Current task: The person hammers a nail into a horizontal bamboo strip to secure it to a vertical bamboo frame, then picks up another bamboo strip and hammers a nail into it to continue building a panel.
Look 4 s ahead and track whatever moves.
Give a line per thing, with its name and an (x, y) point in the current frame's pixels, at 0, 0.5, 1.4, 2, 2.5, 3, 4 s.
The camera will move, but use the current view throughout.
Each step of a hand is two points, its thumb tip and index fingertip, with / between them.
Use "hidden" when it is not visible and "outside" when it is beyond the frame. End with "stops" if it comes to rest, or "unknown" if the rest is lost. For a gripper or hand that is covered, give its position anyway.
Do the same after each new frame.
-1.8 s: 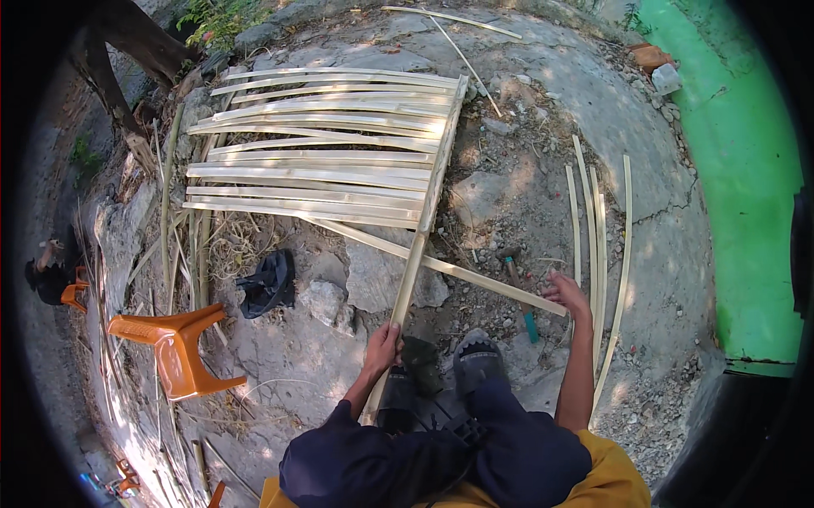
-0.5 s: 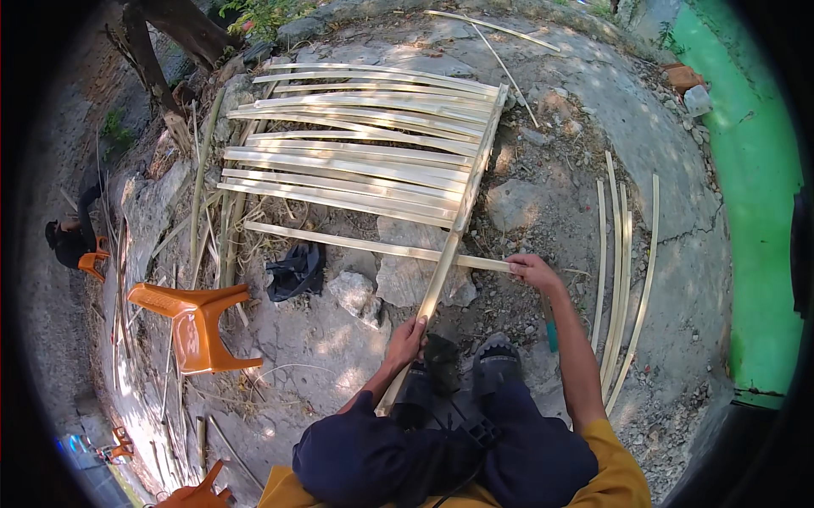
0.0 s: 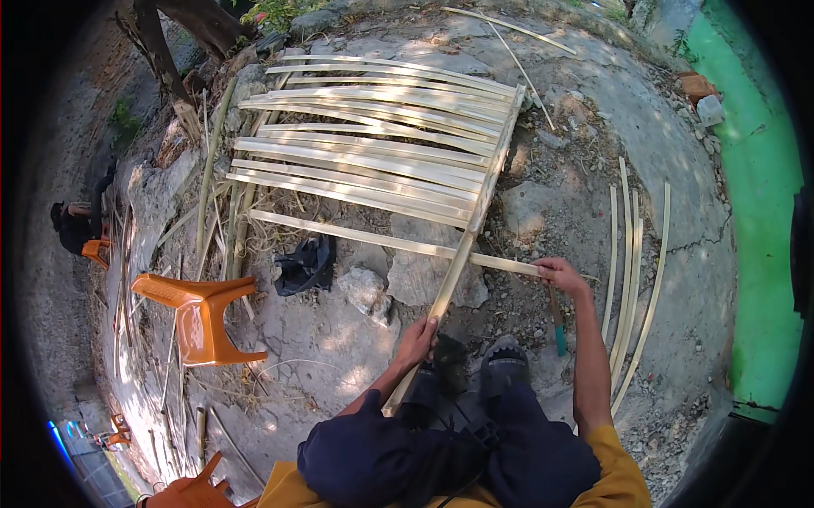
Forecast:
loose bamboo strip: (392, 241) (368, 228) (366, 215) (359, 214) stops
right hand: (536, 266)/(529, 263) (494, 244)/(490, 248) (491, 238)/(493, 245) (483, 241)/(485, 234) stops

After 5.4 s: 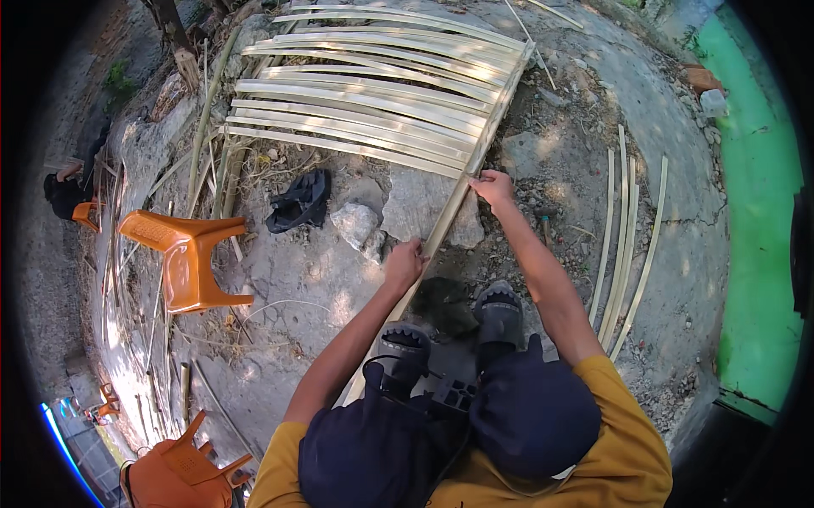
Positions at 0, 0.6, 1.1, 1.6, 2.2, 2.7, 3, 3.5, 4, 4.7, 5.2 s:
small nail: hidden hidden hidden hidden hidden hidden hidden hidden hidden (270, 210) (261, 197)
left hand: (427, 252)/(417, 248) (430, 250)/(423, 245) (371, 160)/(370, 165) (364, 148)/(367, 151) (367, 151)/(371, 154) (341, 148)/(339, 153) (272, 194)/(269, 192) (292, 210)/(286, 207) (300, 209)/(295, 208) (275, 203)/(272, 205) (264, 196)/(261, 196)
right hand: (469, 178)/(483, 170) (479, 173)/(480, 176) (478, 179)/(479, 179) (476, 184)/(478, 184) (481, 184)/(483, 186) (498, 183)/(496, 181) (514, 203)/(512, 198) (533, 226)/(532, 221) (551, 250)/(559, 246) stops

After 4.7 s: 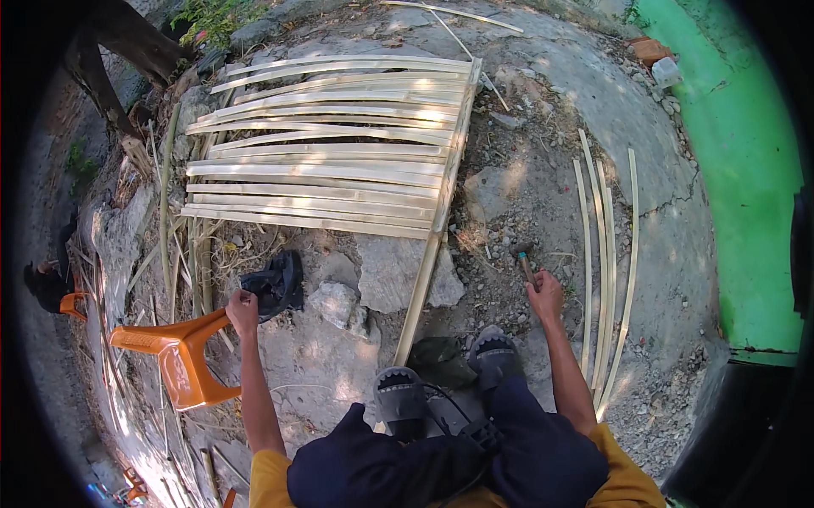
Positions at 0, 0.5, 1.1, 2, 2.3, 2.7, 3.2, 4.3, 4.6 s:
hammer with teal grip: (532, 279) (531, 274) (487, 232) (438, 215) (435, 216) (434, 216) (431, 220) (434, 235) (430, 233)
small nail: (248, 298) (235, 295) (449, 266) (418, 238) (420, 238) (427, 237) (433, 236) stops
left hand: (252, 291)/(249, 293) (239, 294)/(236, 294) (445, 267)/(449, 267) (420, 244)/(414, 229) (422, 240)/(418, 227) (428, 239)/(422, 227) (437, 237)/(434, 230) stops
right hand: (528, 282)/(536, 275) (532, 278)/(539, 271) (455, 251)/(455, 245) (441, 227)/(450, 227) (441, 226)/(450, 226) (441, 228)/(449, 228) (437, 235)/(445, 229) (466, 256)/(466, 255) (464, 257)/(464, 255)

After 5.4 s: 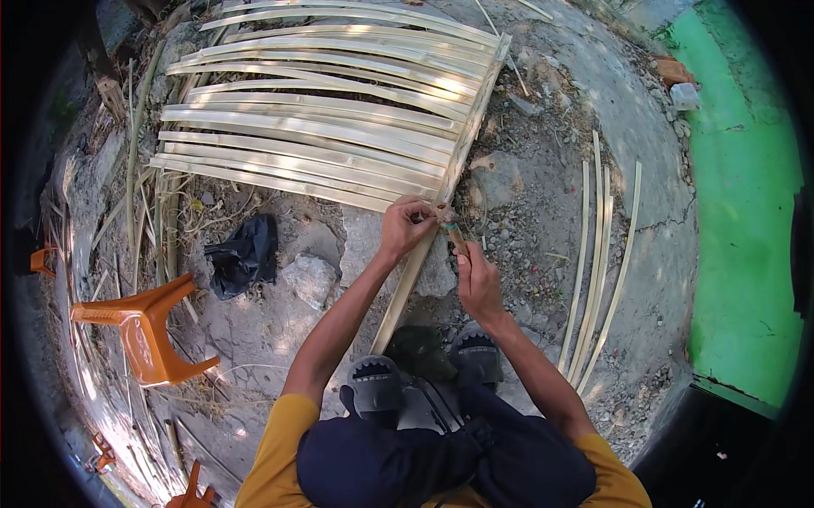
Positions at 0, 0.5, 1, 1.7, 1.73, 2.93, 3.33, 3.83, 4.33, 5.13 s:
left hand: (435, 213)/(431, 209) (437, 216)/(431, 214) (438, 238)/(389, 190) stops

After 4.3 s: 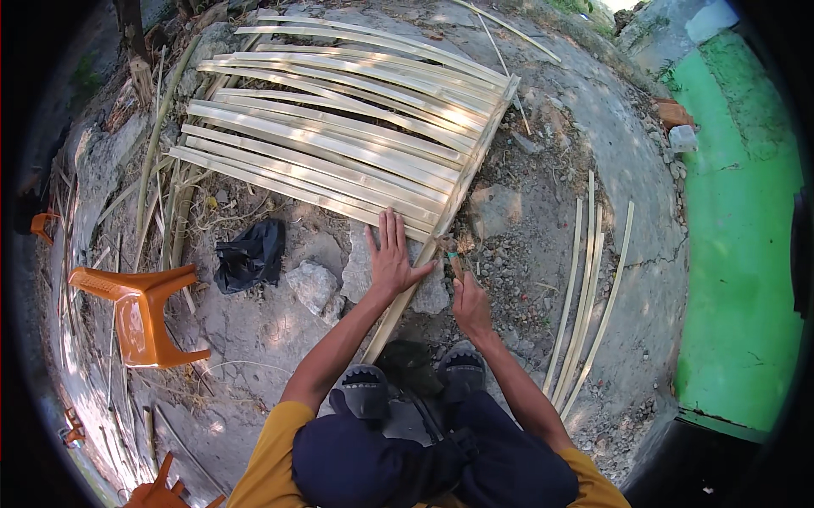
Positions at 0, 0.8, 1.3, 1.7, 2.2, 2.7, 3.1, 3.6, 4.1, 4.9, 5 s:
loose bamboo strip: (298, 193) (298, 193) (298, 193) (298, 193) (298, 193) (298, 193) (301, 194) (297, 193) (312, 175) (305, 168) (303, 168)
hammer with teal grip: (458, 271) (461, 259) (459, 256) (468, 269) (473, 248) (458, 228) (460, 221) (461, 214) (460, 222) stops
right hand: (458, 275)/(462, 277) (459, 266)/(464, 267) (457, 263)/(460, 264) (464, 272)/(465, 278) (459, 236)/(467, 243) (437, 206)/(450, 208) (440, 200)/(457, 200) (442, 200)/(459, 199) (440, 206)/(456, 205) stops

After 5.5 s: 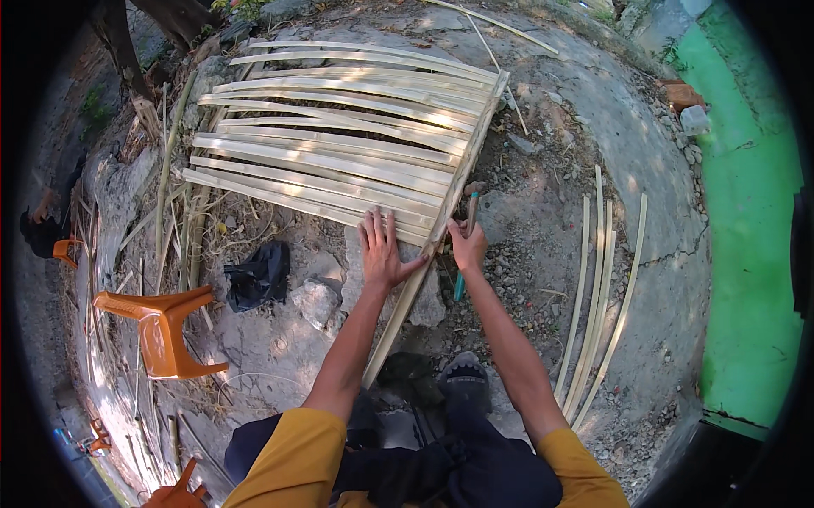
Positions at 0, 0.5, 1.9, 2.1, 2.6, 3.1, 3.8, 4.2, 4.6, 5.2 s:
hammer with teal grip: (468, 235) (452, 264) (449, 259) (459, 255) (455, 248) (466, 231) (447, 267) (459, 247) (445, 253) (456, 243)
right hand: (450, 221)/(462, 227) (450, 269)/(452, 270) (450, 266)/(456, 271) (453, 260)/(458, 264) (450, 255)/(455, 259) (457, 243)/(458, 246) (448, 265)/(454, 265) (449, 253)/(451, 252) (446, 257)/(450, 263) (453, 252)/(457, 259)

